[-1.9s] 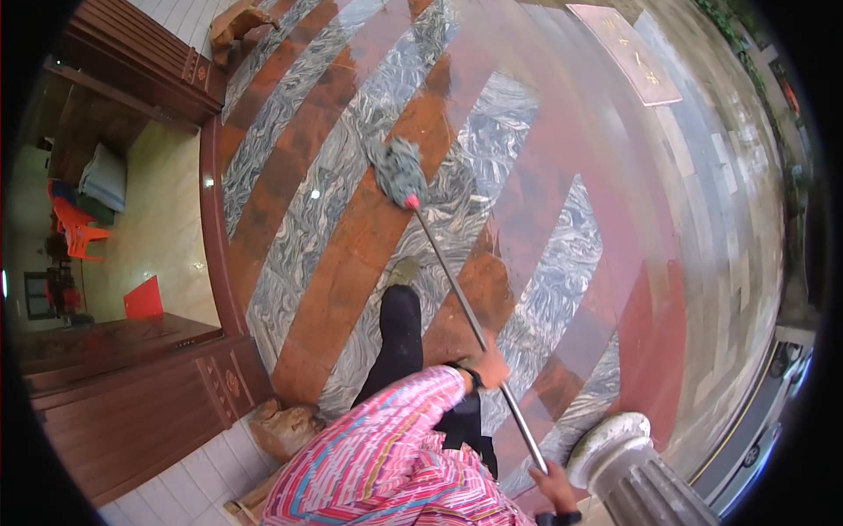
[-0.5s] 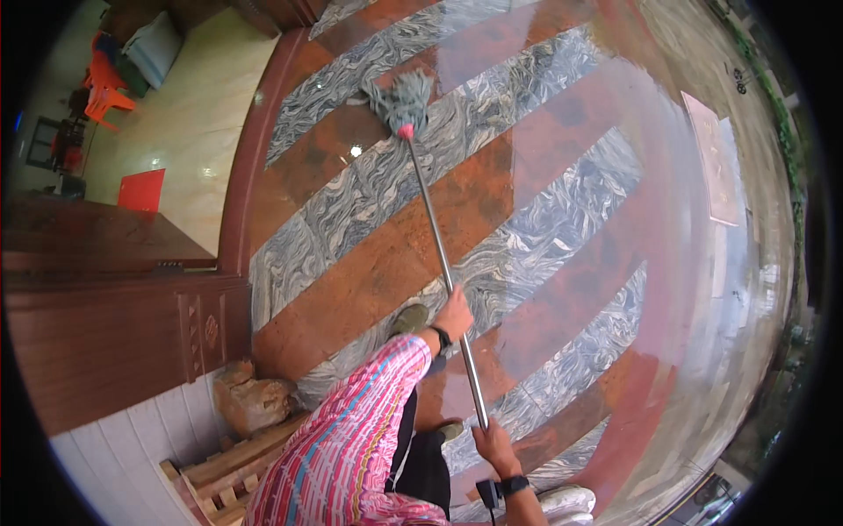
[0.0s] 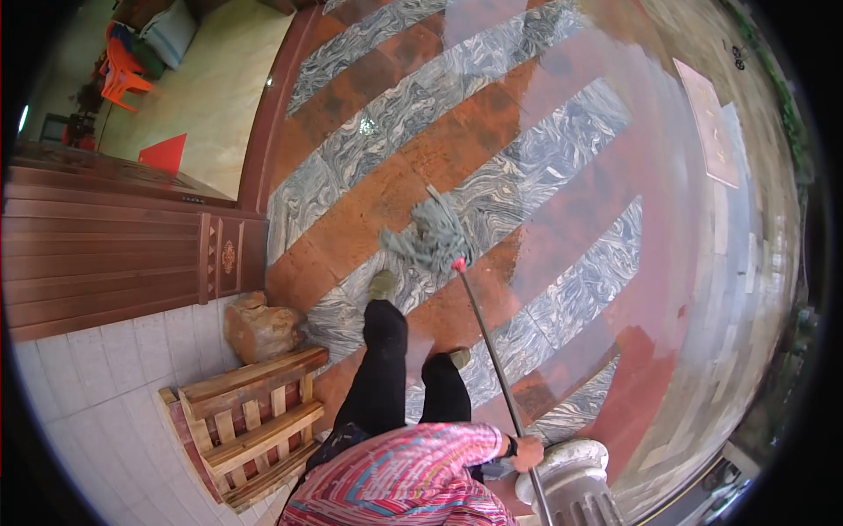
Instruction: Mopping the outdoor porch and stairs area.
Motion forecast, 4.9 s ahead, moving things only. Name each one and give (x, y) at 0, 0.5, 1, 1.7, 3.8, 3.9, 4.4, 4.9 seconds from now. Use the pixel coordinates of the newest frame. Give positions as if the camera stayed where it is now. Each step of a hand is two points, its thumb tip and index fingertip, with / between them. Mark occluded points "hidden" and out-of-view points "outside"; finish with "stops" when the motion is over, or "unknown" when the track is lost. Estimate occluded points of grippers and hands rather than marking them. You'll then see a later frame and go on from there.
gray string mop with metal handle: (485, 335) (413, 238) (296, 139) (423, 338) (348, 403) (348, 402) (324, 424) (465, 463)
left hand: (524, 462)/(523, 459) (428, 320)/(429, 317) (316, 170)/(317, 172) (481, 413)/(479, 411) (391, 423)/(377, 419) (386, 418)/(371, 417) (335, 379)/(329, 380) (504, 465)/(495, 463)
right hand: outside (448, 422)/(452, 437) (304, 239)/(311, 253) (513, 507)/(518, 513) outside outside (332, 500)/(354, 502) outside

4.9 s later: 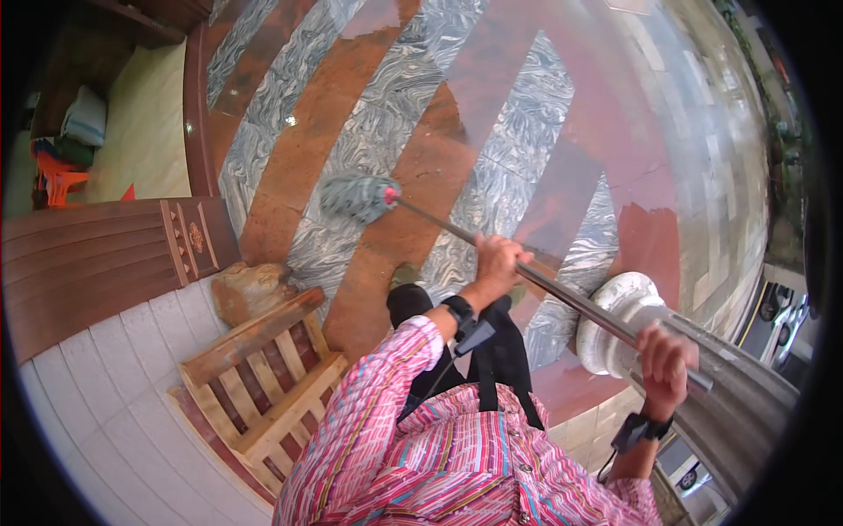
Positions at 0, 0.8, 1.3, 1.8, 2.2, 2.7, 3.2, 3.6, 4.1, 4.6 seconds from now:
gray string mop with metal handle: (464, 235) (673, 290) (555, 321) (415, 374) (550, 361) (669, 338) (668, 350) (617, 384) (616, 368) (639, 246)
left hand: (527, 259)/(517, 263) (653, 326)/(652, 319) (585, 347)/(582, 343) (456, 351)/(446, 357) (566, 349)/(553, 353) (648, 358)/(647, 355) (640, 374)/(640, 366) (590, 417)/(589, 412) (597, 418)/(597, 414) (625, 289)/(625, 288)
right hand: (679, 364)/(668, 381) (709, 448)/(698, 446) (692, 451)/(679, 452) (573, 427)/(572, 431) (676, 421)/(665, 428) (676, 449)/(669, 454) (631, 447)/(628, 452) (607, 509)/(613, 498) (622, 501)/(621, 493) (627, 384)/(623, 387)

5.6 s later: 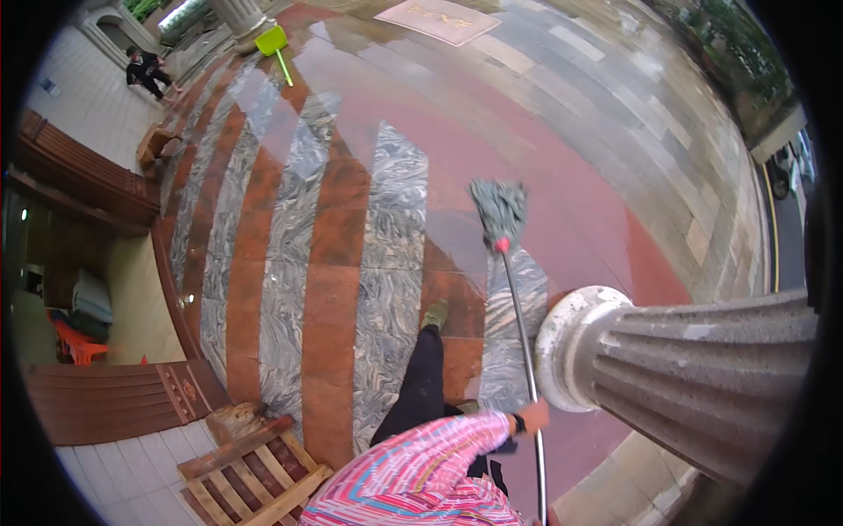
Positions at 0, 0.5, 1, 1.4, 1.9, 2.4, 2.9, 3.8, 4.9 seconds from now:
gray string mop with metal handle: (524, 345) (502, 288) (362, 202) (401, 293) (539, 458) (556, 464) (547, 459) outside (558, 502)
left hand: (537, 425)/(538, 421) (533, 346)/(533, 343) (393, 237)/(394, 235) (453, 332)/(453, 331) (559, 468)/(558, 460) (545, 464)/(541, 454) (525, 462)/(517, 458) (619, 502)/(632, 490) outside
right hand: (539, 520)/(544, 516) (590, 423)/(593, 421) (435, 291)/(439, 267) (523, 409)/(520, 383) outside/(647, 519) outside outside outside (550, 485)/(548, 478)

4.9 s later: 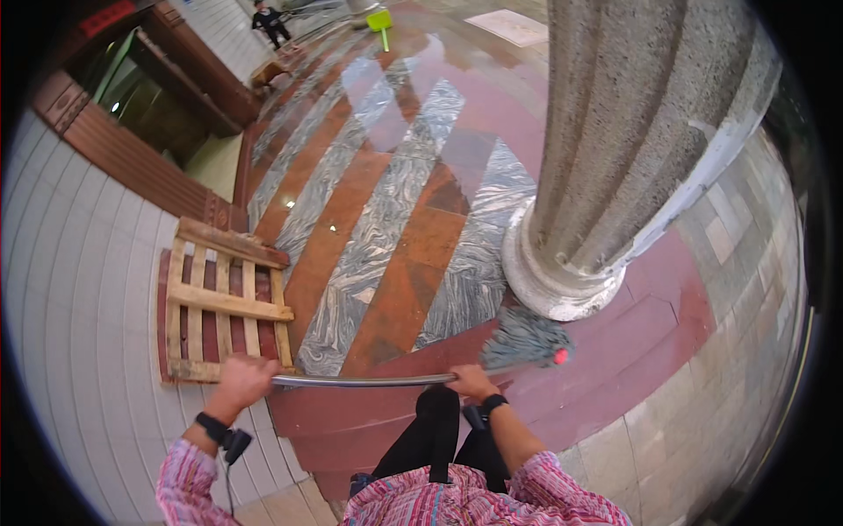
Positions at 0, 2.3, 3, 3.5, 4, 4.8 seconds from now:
gray string mop with metal handle: (428, 380) hidden (272, 402) (241, 421) (232, 452) (312, 395)
right hand: (447, 384)/(451, 376) (510, 130)/(535, 73) unknown

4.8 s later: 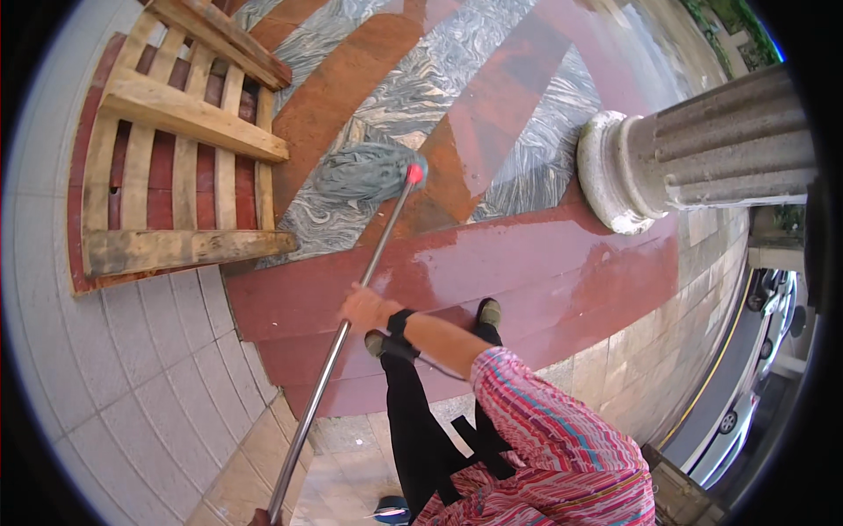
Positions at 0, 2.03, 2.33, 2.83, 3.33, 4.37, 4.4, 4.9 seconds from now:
gray string mop with metal handle: (367, 279) (449, 320) (564, 291) (625, 290) (559, 351) (561, 402) (570, 398) (589, 357)
left hand: (279, 511)/(272, 519) (174, 471)/(168, 463) (397, 401)/(387, 397) (582, 316)/(580, 314) (457, 447)/(461, 443) outside outside (554, 427)/(550, 428)
right hand: (351, 327)/(348, 321) (394, 365)/(397, 355) (539, 307)/(539, 300) (618, 293)/(619, 285) (540, 338)/(536, 330) (522, 433)/(516, 430) (531, 424)/(526, 419) (585, 325)/(589, 323)

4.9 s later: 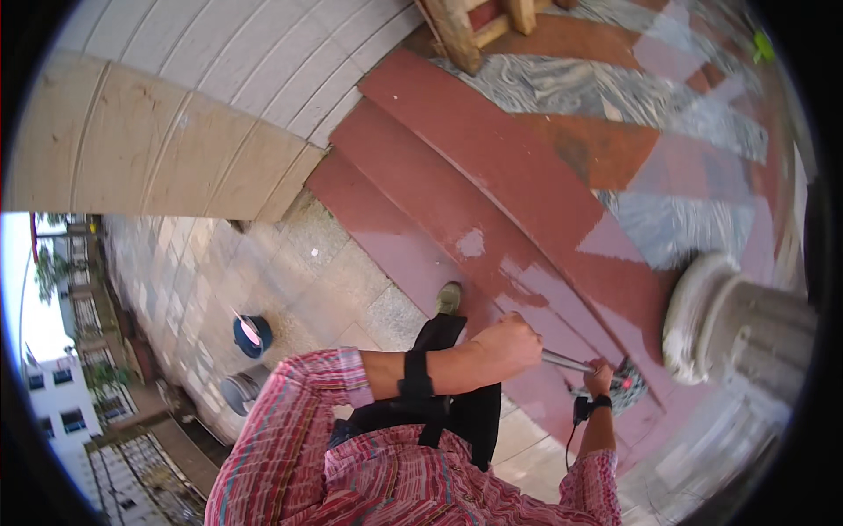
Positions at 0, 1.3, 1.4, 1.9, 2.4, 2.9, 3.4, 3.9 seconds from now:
gray string mop with metal handle: (582, 367) (261, 146) (278, 121) (331, 80) (377, 36) (379, 55) (346, 115) (369, 59)
left hand: (517, 352)/(513, 346) (143, 349)/(143, 349) (176, 334)/(175, 327) (245, 180)/(246, 189) (351, 63)/(350, 70) (327, 119)/(329, 129) (222, 231)/(223, 242) (316, 124)/(311, 135)
right hand: (586, 364)/(589, 368) (239, 191)/(244, 185) (271, 165)/(271, 161) (326, 98)/(334, 98) (388, 26)/(397, 29) (357, 81)/(383, 70) (245, 192)/(272, 184) (342, 86)/(363, 78)

